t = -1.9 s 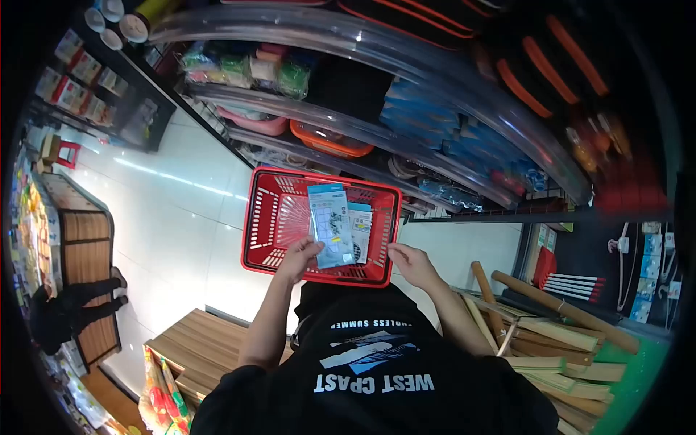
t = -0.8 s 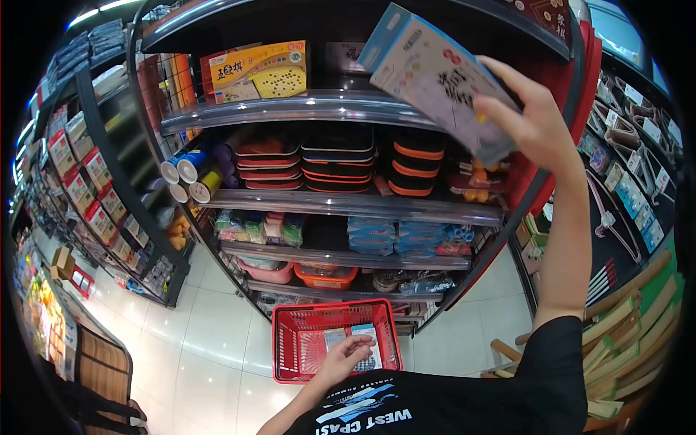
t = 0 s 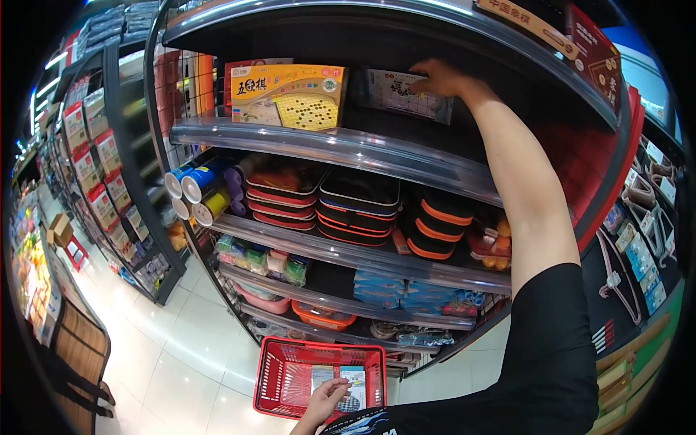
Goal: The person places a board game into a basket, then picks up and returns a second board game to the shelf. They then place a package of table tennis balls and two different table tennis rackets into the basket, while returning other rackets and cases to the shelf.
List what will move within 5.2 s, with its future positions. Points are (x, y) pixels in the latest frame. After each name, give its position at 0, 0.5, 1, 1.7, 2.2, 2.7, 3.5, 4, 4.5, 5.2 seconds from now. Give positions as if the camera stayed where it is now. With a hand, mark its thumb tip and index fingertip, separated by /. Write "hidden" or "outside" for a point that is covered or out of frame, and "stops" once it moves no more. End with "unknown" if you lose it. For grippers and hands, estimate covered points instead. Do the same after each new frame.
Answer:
yellow gomoku game box: (286, 97) (286, 97) (286, 97) (286, 97) (261, 99) (259, 92) stops
left hand: (344, 388)/(347, 383) (349, 380)/(351, 376) (347, 380)/(349, 376) (346, 383)/(348, 379) (346, 394)/(348, 388) (331, 405)/(333, 399) (324, 406)/(323, 403) (321, 401)/(312, 395) (327, 399)/(309, 391) (349, 398)/(338, 394)
right hand: (413, 88)/(413, 69) (407, 93)/(405, 74) (417, 103)/(412, 75) (361, 62)/(373, 50) (299, 92)/(310, 75) (312, 79)/(332, 49) (401, 406)/(398, 407) (428, 420)/(426, 423) (442, 422)/(441, 425) (430, 421)/(430, 424)

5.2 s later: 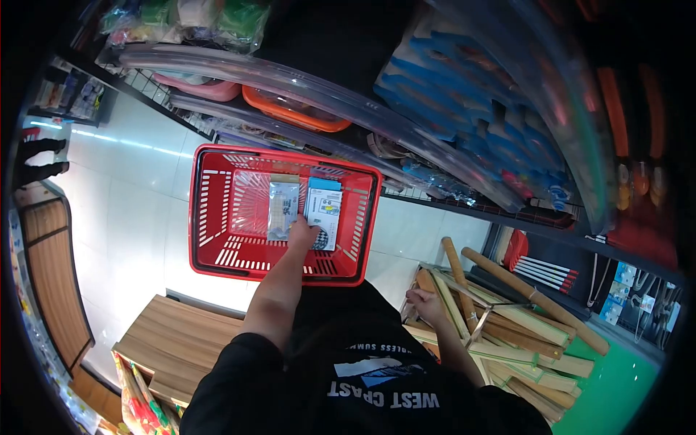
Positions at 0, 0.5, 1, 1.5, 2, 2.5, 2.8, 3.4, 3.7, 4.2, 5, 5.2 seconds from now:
blue and white chess box: (322, 214) (323, 213) (327, 217) (366, 255) hidden hidden hidden hidden hidden hidden hidden hidden
left hand: (317, 229)/(302, 220) (322, 234)/(304, 220) (327, 229)/(315, 219) (355, 297)/(341, 272) (369, 352)/(374, 327) (369, 302)/(369, 284) (372, 282)/(369, 265) (396, 265)/(390, 251) (393, 267)/(389, 252) (383, 268)/(379, 255) (303, 253)/(295, 239) (309, 245)/(302, 234)
right hand: (409, 295)/(406, 295) (406, 292)/(404, 291) (406, 276)/(403, 272) (379, 285)/(381, 254) unknown

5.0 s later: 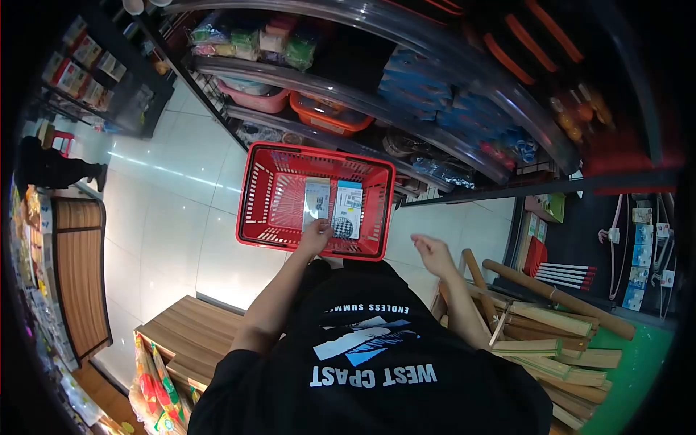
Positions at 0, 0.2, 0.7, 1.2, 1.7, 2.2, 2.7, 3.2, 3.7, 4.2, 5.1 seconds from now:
blue and white chess box: (348, 210) (348, 210) (347, 210) (349, 207) (369, 207) (529, 173) hidden hidden hidden hidden hidden
left hand: (333, 230)/(326, 222) (338, 229)/(332, 222) (347, 229)/(333, 218) (350, 222)/(339, 218) (353, 235)/(347, 224) (380, 258)/(383, 236) (385, 250)/(388, 239) (399, 233)/(399, 224) (410, 226)/(410, 218) (407, 231)/(404, 222) (355, 217)/(350, 213)
right hand: (419, 242)/(415, 238) (420, 282)/(416, 280) (447, 277)/(445, 278) (443, 272)/(441, 272) (390, 218)/(389, 200) (545, 226)/(557, 181) unknown

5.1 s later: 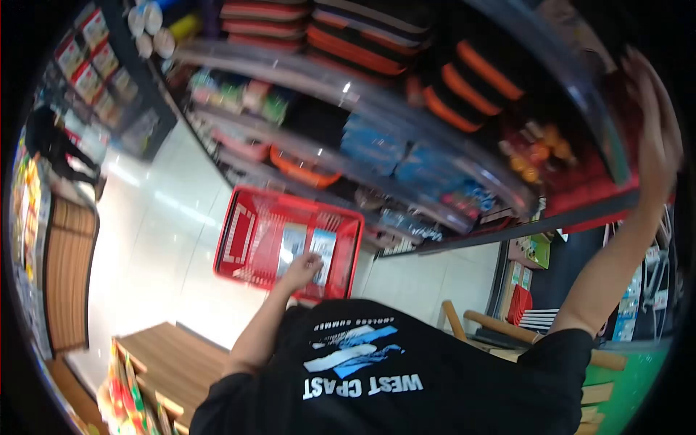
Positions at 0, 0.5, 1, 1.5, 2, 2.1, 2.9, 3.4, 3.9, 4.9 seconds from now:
blue and white chess box: (322, 252) (322, 252) (321, 256) (325, 256) (318, 256) (320, 253) (636, 158) (613, 59) (587, 46) (586, 39)
left hand: (321, 264)/(318, 260) (312, 276)/(306, 271) (319, 273)/(306, 263) (322, 270)/(314, 264) (312, 276)/(314, 270) (314, 279)/(317, 270) (324, 297)/(330, 285) (331, 280)/(333, 271) (344, 272)/(345, 264) (344, 274)/(344, 265)

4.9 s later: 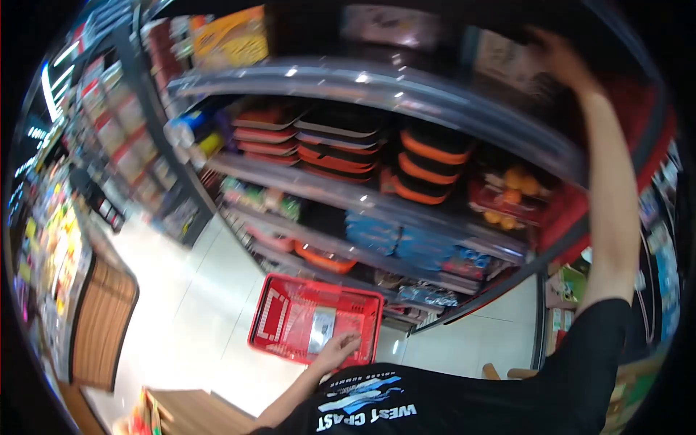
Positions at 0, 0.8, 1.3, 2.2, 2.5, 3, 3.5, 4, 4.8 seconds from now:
tan-topped game board pack: (322, 331) (322, 331) (319, 328) (309, 328) (319, 326) (302, 322) (325, 255) (459, 26) (451, 44)
left hand: (358, 342)/(360, 336) (319, 368)/(318, 365) (301, 365)/(297, 358) (301, 365)/(297, 359) (301, 363)/(297, 358) (300, 337)/(304, 325) (314, 347)/(321, 324) (316, 359)/(317, 353) (319, 357)/(319, 355)
right hand: (532, 46)/(526, 26) (349, 335)/(348, 333) (326, 338)/(331, 332) (310, 332)/(314, 328) (326, 330)/(330, 322) (312, 334)/(319, 312) (377, 288)/(393, 230) (474, 15)/outside (461, 41)/(454, 17)

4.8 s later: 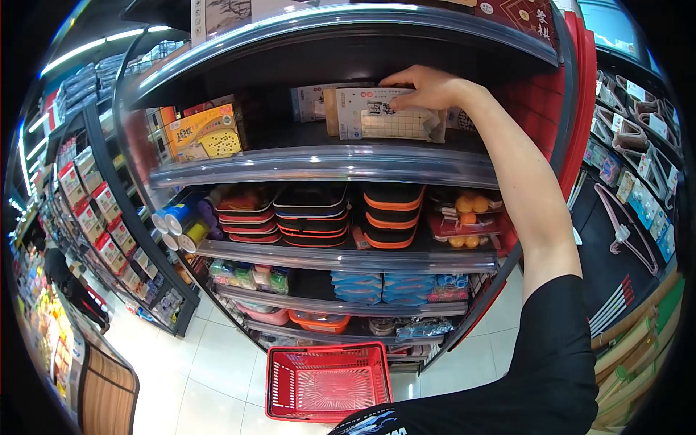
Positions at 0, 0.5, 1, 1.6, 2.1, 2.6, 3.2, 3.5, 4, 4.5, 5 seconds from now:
tan-topped game board pack: (386, 113) (387, 114) (386, 115) (388, 115) (388, 118) (380, 134) stops
red plastic shopping basket: (328, 382) (328, 382) (328, 382) (328, 382) (328, 382) (328, 382) (328, 382) (328, 382) (327, 387) (328, 391) (348, 393)
left hand: (339, 412)/(338, 410) (333, 418)/(332, 417) (325, 421)/(324, 420) (322, 424)/(320, 425) (325, 430)/(324, 432) outside (333, 429)/(331, 431) (327, 414)/(328, 425) (321, 418)/(327, 421) (317, 420)/(322, 427) (355, 396)/(355, 395)
right hand: (393, 107)/(385, 85) (395, 105)/(394, 84) (396, 107)/(391, 86) (392, 107)/(393, 85) (393, 106)/(393, 84) (434, 85)/(424, 69) (428, 347)/(423, 344) (412, 392)/(410, 391) (387, 411)/(394, 410) (384, 423)/(391, 425) (412, 397)/(411, 396)

